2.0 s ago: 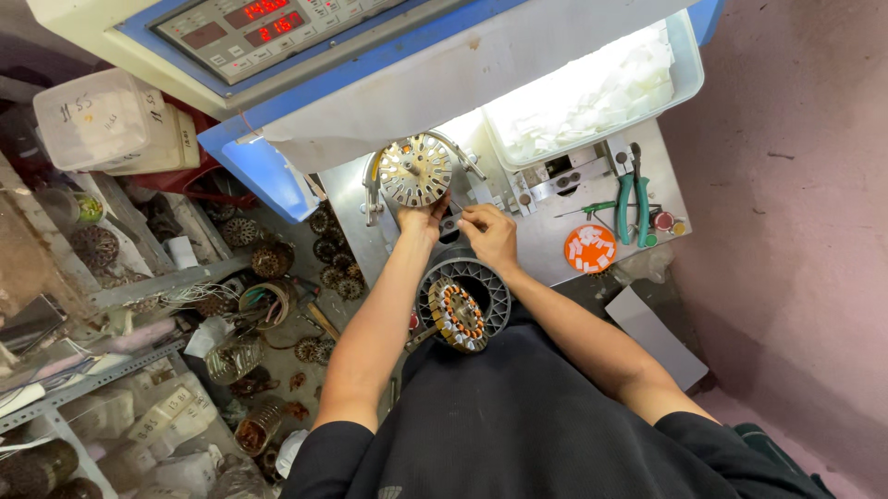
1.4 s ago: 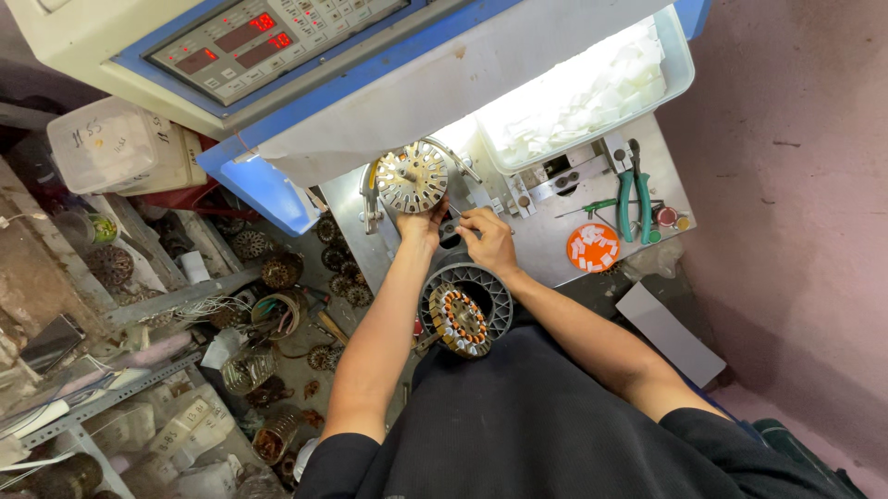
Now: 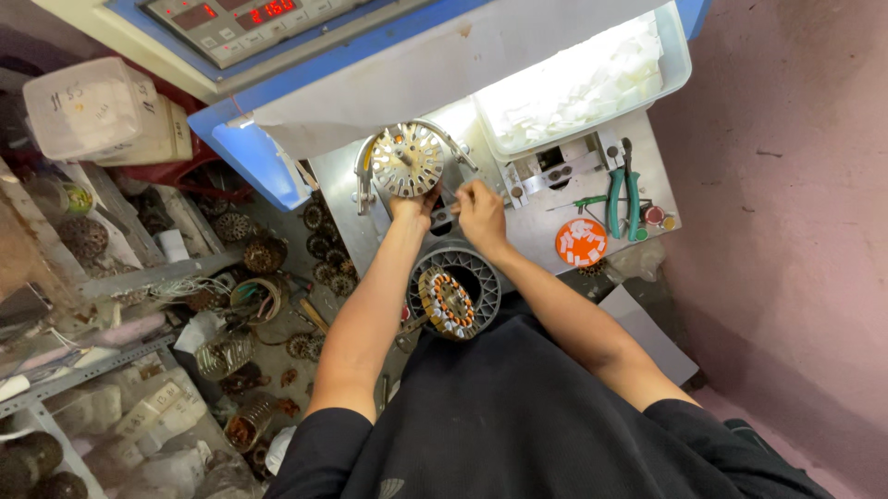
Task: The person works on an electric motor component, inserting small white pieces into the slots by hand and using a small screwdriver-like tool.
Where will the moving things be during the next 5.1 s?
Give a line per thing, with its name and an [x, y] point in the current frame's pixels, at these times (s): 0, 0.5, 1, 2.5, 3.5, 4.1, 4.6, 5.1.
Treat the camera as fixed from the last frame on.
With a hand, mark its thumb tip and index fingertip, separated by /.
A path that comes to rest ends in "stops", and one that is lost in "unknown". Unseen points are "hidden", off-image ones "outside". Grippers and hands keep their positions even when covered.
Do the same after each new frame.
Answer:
copper-wound motor stator: [447, 304] [447, 304] [442, 307] [455, 295] [455, 295] [455, 295] [455, 295] [468, 281]
metal hex key: [447, 207] [470, 202] [523, 235] stops
bunch of small white insulation pieces: hidden hidden hidden [503, 233] [545, 271] hidden hidden hidden
left hand: [419, 173]/[421, 170] [427, 234]/[423, 220] [480, 338]/[432, 262] [483, 266]/[478, 237] [471, 273]/[478, 267] [481, 292]/[482, 283] [484, 302]/[481, 294] [480, 280]/[472, 263]
right hand: [461, 191]/[462, 194] [489, 196]/[491, 199] [541, 213]/[548, 213] [510, 229]/[505, 218] [569, 221]/[568, 271] [512, 279]/[512, 272] [502, 292]/[501, 285] [505, 267]/[501, 252]

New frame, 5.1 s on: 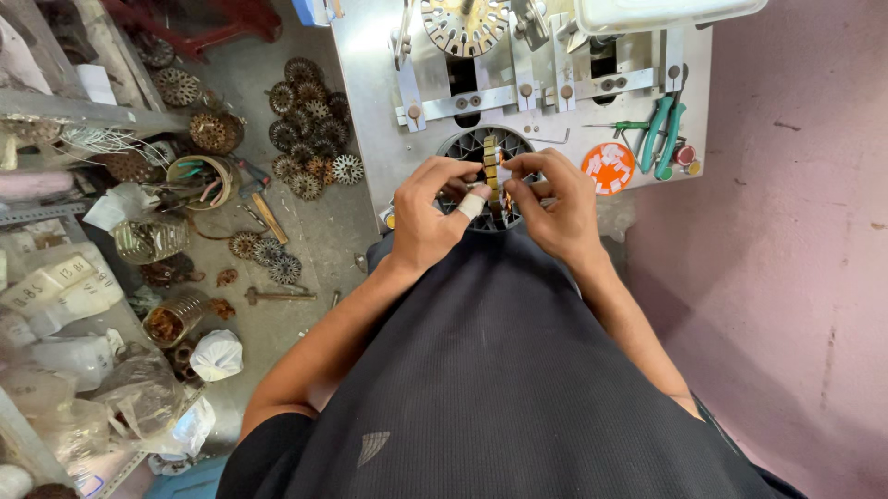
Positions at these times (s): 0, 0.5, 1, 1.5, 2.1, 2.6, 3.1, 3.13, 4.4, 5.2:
bunch of small white insulation pieces: hidden hidden hidden [545, 196] [530, 222] hidden hidden hidden hidden hidden
small white insulation piece: hidden hidden hidden hidden [527, 208] [497, 189] [488, 196] [488, 196] [497, 198] [501, 178]
left hand: [484, 190]/[479, 168] [482, 190]/[480, 177] [483, 189]/[486, 181] [485, 197]/[480, 174] [504, 214]/[509, 201] [480, 194]/[487, 176] [479, 199]/[483, 182] [478, 198]/[484, 178] [489, 209]/[490, 193] [509, 242]/[502, 149]
right hand: [512, 181]/[512, 162] [506, 188]/[508, 170] [509, 185]/[512, 178] [548, 154]/[511, 166] [553, 161]/[506, 170] [508, 196]/[513, 190] [492, 217]/[503, 203] [490, 219]/[502, 202] [506, 199]/[505, 180] [508, 182]/[508, 174]

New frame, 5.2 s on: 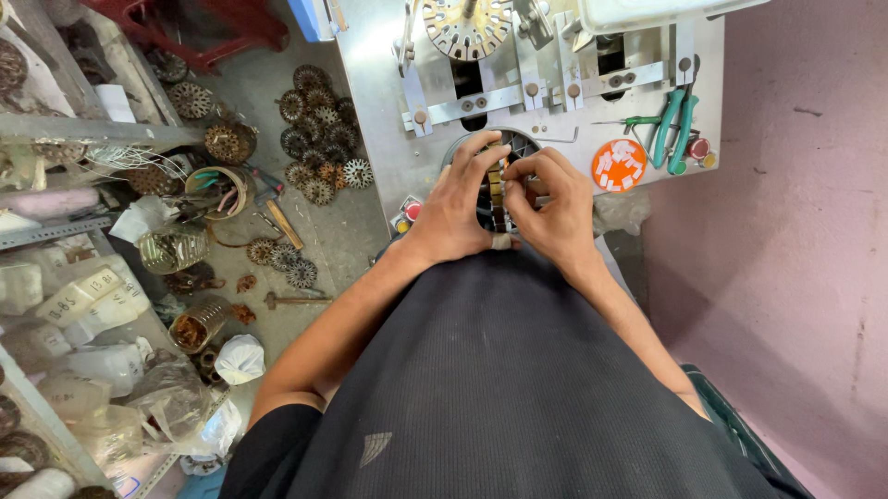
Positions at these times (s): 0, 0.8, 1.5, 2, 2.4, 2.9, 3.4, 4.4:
small white insulation piece: hidden hidden hidden hidden hidden hidden [510, 184] [506, 161]
left hand: [516, 241]/[506, 148] [483, 186]/[484, 177] [484, 189]/[484, 182] [486, 190]/[486, 182] [509, 217]/[520, 201] [515, 192]/[514, 185] [501, 183]/[498, 174] [518, 236]/[497, 132]
right hand: [514, 181]/[513, 173] [517, 183]/[519, 166] [511, 187]/[514, 179] [514, 187]/[514, 179] [583, 140]/[513, 150] [548, 169]/[517, 175] [522, 188]/[526, 177] [516, 171]/[518, 155]

